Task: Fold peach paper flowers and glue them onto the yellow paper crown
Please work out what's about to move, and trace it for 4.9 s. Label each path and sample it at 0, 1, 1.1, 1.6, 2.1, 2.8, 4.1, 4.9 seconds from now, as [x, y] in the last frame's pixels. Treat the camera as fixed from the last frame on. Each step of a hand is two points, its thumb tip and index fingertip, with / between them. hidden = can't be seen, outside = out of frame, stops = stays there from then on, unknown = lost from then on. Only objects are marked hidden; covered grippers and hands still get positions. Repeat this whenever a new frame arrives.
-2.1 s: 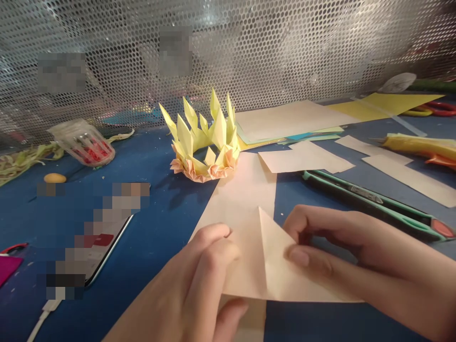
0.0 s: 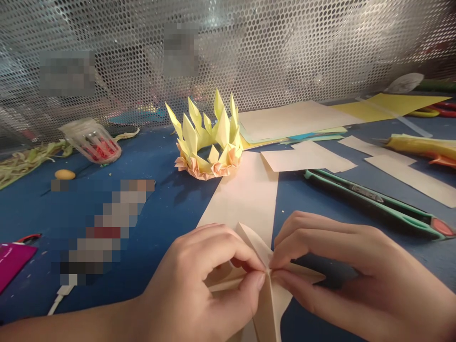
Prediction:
folded peach paper: [269, 282] [268, 281] [267, 277] [264, 272] [273, 277] [259, 255] [261, 255] [258, 277]
left hand: [245, 262]/[257, 278] [257, 270]/[272, 276] [253, 262]/[272, 275] [262, 272]/[263, 288] [265, 273]/[251, 289] [257, 254]/[271, 275] [256, 256]/[275, 278] [253, 250]/[243, 278]
right hand: [273, 267]/[275, 281] [271, 277]/[273, 271] [270, 270]/[272, 269] [270, 268]/[271, 276] [266, 260]/[272, 272] [259, 256]/[280, 277] [261, 254]/[280, 274] [264, 266]/[270, 272]

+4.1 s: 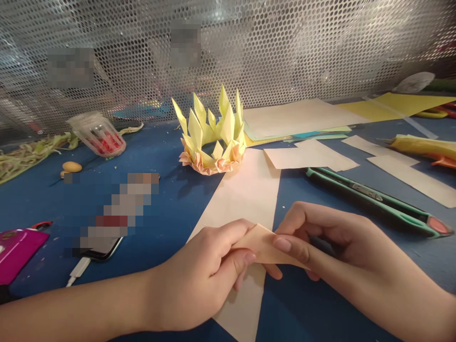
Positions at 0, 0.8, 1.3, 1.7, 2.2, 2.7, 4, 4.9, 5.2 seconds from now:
folded peach paper: [262, 245] [258, 264] [255, 237] [254, 243] [251, 238] [251, 240] [261, 259] [265, 241] [268, 263]
left hand: [257, 246]/[274, 267] [255, 240]/[244, 266] [265, 235]/[253, 239] [264, 234]/[246, 253] [256, 220]/[246, 244] [252, 218]/[244, 260] [273, 261]/[250, 274] [255, 233]/[243, 243] [261, 243]/[264, 247]
right hand: [262, 243]/[279, 263] [265, 255]/[270, 260] [278, 247]/[261, 238] [279, 254]/[260, 258] [289, 259]/[261, 267] [287, 270]/[258, 261] [259, 264]/[264, 247] [263, 244]/[285, 266] [265, 256]/[269, 259]

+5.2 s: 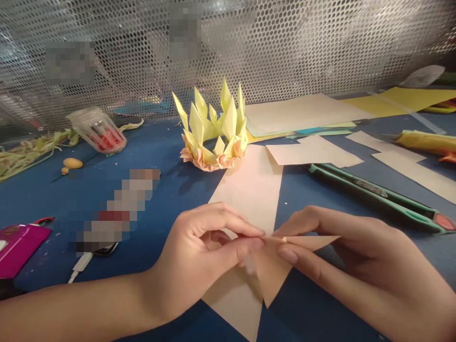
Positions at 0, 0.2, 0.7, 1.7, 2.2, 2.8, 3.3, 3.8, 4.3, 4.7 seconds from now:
folded peach paper: [272, 258] [275, 257] [281, 264] [262, 223] [261, 231] [237, 206] [242, 212] [240, 216] [242, 224] [250, 228]
left hand: [264, 239]/[267, 242] [264, 236]/[276, 239] [270, 250]/[278, 247] [257, 222]/[240, 229] [263, 231]/[249, 248] [249, 208]/[239, 222] [254, 210]/[252, 213] [244, 201]/[253, 221] [247, 203]/[245, 230] [251, 212]/[242, 236]
right hand: [269, 252]/[273, 255] [269, 242]/[280, 256] [273, 254]/[289, 265] [263, 241]/[258, 218] [278, 224]/[279, 211] [255, 211]/[251, 216] [262, 200]/[247, 197] [269, 219]/[238, 210] [270, 231]/[231, 219] [255, 236]/[278, 254]

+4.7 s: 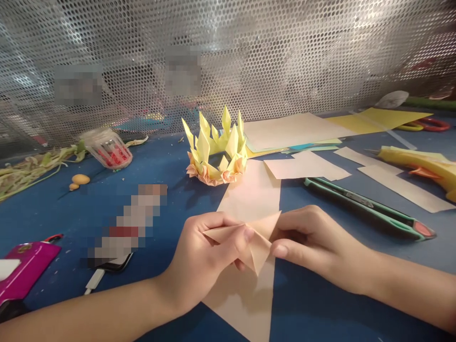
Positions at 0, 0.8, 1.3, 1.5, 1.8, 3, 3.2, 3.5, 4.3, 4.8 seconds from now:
folded peach paper: [256, 239] [257, 239] [257, 241] [254, 235] [255, 235] [256, 235] [257, 236] [258, 226] [253, 233] [249, 242]
left hand: [257, 225]/[250, 247] [262, 227]/[259, 252] [258, 232]/[246, 250] [254, 221]/[242, 245] [260, 230]/[248, 247] [263, 230]/[258, 238] [266, 242]/[261, 240] [261, 226]/[260, 228] [259, 230]/[254, 210] [263, 225]/[259, 222]
right hand: [263, 246]/[282, 263] [249, 261]/[261, 279] [247, 261]/[271, 275] [248, 273]/[270, 277] [244, 269]/[270, 277] [246, 242]/[264, 259] [246, 247]/[270, 265] [253, 229]/[258, 238] [251, 232]/[253, 238] [249, 235]/[248, 221]

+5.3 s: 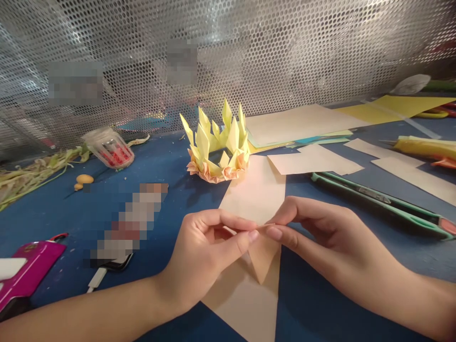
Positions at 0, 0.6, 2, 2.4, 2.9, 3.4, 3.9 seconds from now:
folded peach paper: [261, 247] [261, 242] [257, 229] [258, 235] [254, 237] [254, 243] [255, 252]
left hand: [263, 237]/[257, 231] [255, 220]/[252, 222] [255, 216]/[240, 223] [260, 218]/[249, 211] [257, 217]/[253, 224] [264, 232]/[259, 235] [262, 238]/[258, 245]
right hand: [259, 225]/[268, 242] [257, 223]/[261, 235] [255, 228]/[272, 234] [272, 228]/[257, 237] [267, 261]/[267, 272] [255, 242]/[275, 237] [251, 251]/[256, 245]

